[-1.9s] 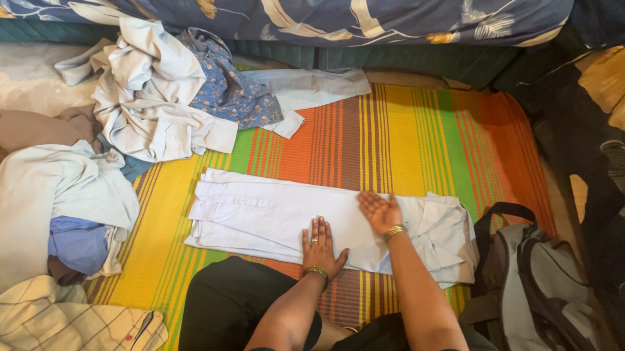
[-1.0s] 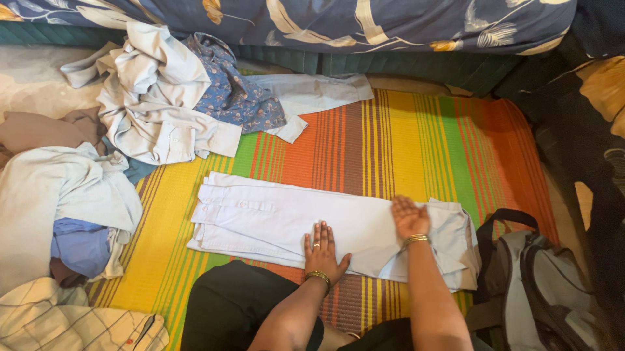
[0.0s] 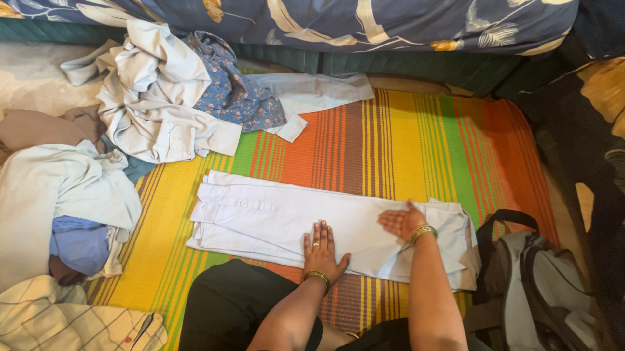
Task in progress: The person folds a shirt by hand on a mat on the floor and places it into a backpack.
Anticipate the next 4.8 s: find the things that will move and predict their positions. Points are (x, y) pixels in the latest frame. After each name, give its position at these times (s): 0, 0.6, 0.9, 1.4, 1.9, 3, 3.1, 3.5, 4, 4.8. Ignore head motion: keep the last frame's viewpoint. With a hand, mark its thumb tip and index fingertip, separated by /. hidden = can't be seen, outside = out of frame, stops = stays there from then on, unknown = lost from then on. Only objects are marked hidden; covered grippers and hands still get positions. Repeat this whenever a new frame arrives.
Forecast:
left hand: (348, 254)/(327, 227) (349, 255)/(328, 228) (349, 256)/(327, 228) (349, 258)/(328, 229) (349, 256)/(327, 228) (349, 256)/(328, 227) (348, 258)/(331, 230) (349, 256)/(328, 227) (354, 255)/(332, 225) (305, 238)/(271, 233)
right hand: (410, 199)/(385, 213) (354, 219)/(347, 241) (416, 201)/(401, 209) (348, 213)/(342, 238) (425, 199)/(405, 202) (353, 207)/(357, 193) (331, 215)/(338, 194) (401, 203)/(426, 199) (362, 225)/(382, 210) (379, 248)/(414, 245)

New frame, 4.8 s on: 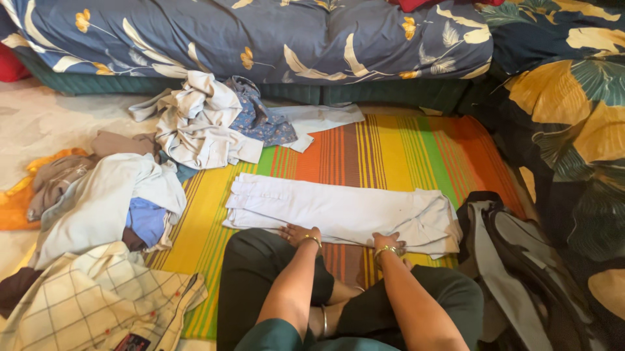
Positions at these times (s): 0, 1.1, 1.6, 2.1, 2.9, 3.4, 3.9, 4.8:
pale lavender-white collared shirt: (342, 214) (342, 214) (342, 214) (343, 222) (341, 218) (342, 217) (343, 220) (356, 224)
left hand: (313, 227)/(286, 225) (285, 230)/(264, 237) (237, 210)/(220, 226) (216, 214)/(210, 226) (244, 206)/(230, 221) (248, 212)/(233, 215) (250, 198)/(239, 195) (273, 192)/(266, 186)
right hand: (372, 232)/(401, 230) (338, 235)/(358, 213) (328, 247)/(350, 225) (344, 227)/(360, 218) (343, 227)/(359, 218) (343, 226)/(360, 217) (341, 227)/(358, 218) (354, 228)/(375, 224)

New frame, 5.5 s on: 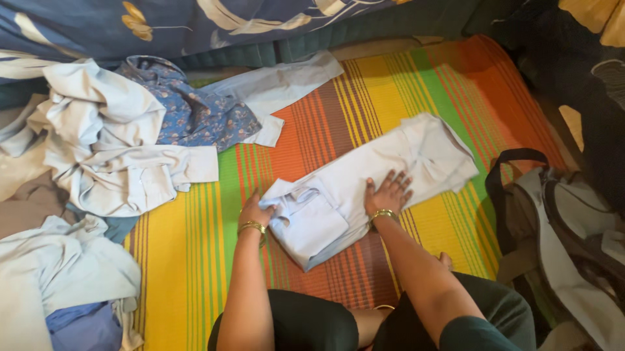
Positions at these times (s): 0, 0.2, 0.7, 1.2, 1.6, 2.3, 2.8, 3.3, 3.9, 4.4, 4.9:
pale lavender-white collared shirt: (369, 186) (356, 178) (341, 187) (349, 191) (346, 181) (343, 181) (344, 183) (349, 182) (347, 181) (351, 192) (352, 194)
left hand: (274, 205)/(255, 185) (274, 209)/(262, 214) (345, 277)/(326, 292) (337, 258)/(332, 274) (329, 229)/(333, 241) (306, 217)/(317, 223) (317, 238)/(305, 242) (334, 242)/(325, 231) (329, 234)/(322, 230) (346, 242)/(336, 219) (375, 290)/(367, 236)
right hand: (370, 180)/(396, 170) (352, 168)/(375, 150) (335, 179)/(331, 151) (363, 192)/(373, 178) (385, 225)/(391, 209) (374, 228)/(391, 203) (373, 230)/(392, 221) (377, 237)/(393, 225) (396, 230)/(396, 226) (372, 218)/(379, 231) (362, 223)/(374, 257)

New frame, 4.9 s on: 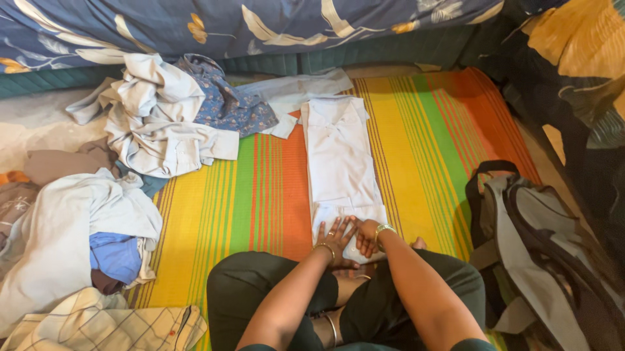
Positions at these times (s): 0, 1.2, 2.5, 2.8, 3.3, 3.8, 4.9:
left hand: (358, 269)/(355, 225) (347, 224)/(340, 225) (317, 205)/(329, 211) (312, 204)/(325, 207) (306, 205)/(322, 205) (296, 201)/(313, 203) (356, 272)/(350, 280)
right hand: (352, 215)/(360, 246) (348, 225)/(355, 259) (382, 206)/(356, 220) (388, 203)/(360, 213) (390, 201)/(362, 209) (385, 193)/(360, 199) (358, 203)/(328, 223)

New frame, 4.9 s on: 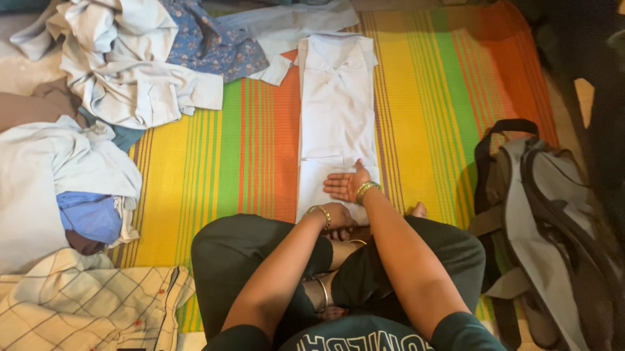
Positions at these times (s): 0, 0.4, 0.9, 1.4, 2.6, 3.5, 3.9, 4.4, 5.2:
left hand: (355, 225)/(348, 233) (355, 231)/(347, 238) (364, 217)/(368, 208) (359, 219)/(376, 205) (359, 217)/(374, 202) (361, 213)/(373, 199) (364, 197)/(371, 175) (343, 181)/(348, 172) (334, 226)/(326, 223)
right hand: (361, 158)/(328, 178) (368, 146)/(334, 159) (339, 154)/(333, 149) (322, 177)/(311, 158) (312, 123)/(313, 103) (331, 130)/(340, 114) (375, 148)/(388, 136) (371, 177)/(387, 154) (395, 170)/(396, 168)

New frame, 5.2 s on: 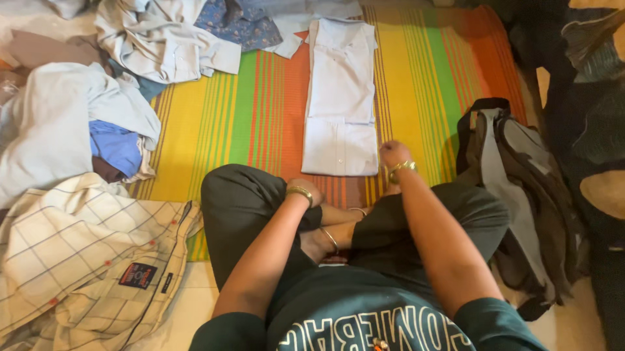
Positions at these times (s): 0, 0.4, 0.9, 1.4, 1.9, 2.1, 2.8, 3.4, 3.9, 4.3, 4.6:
left hand: (321, 194)/(313, 193) (306, 164)/(293, 166) (306, 168)/(293, 164) (338, 175)/(338, 152) (343, 172)/(336, 149) (339, 166)/(324, 145) (347, 174)/(335, 151) (335, 163)/(330, 147) (330, 160)/(315, 143) (318, 157)/(314, 153) (318, 157)/(313, 152)
right hand: (382, 147)/(383, 147) (362, 167)/(373, 170) (362, 171)/(374, 170) (340, 165)/(344, 147) (342, 158)/(353, 141) (356, 154)/(373, 141) (339, 158)/(347, 141) (340, 158)/(349, 144) (345, 153)/(365, 137) stops

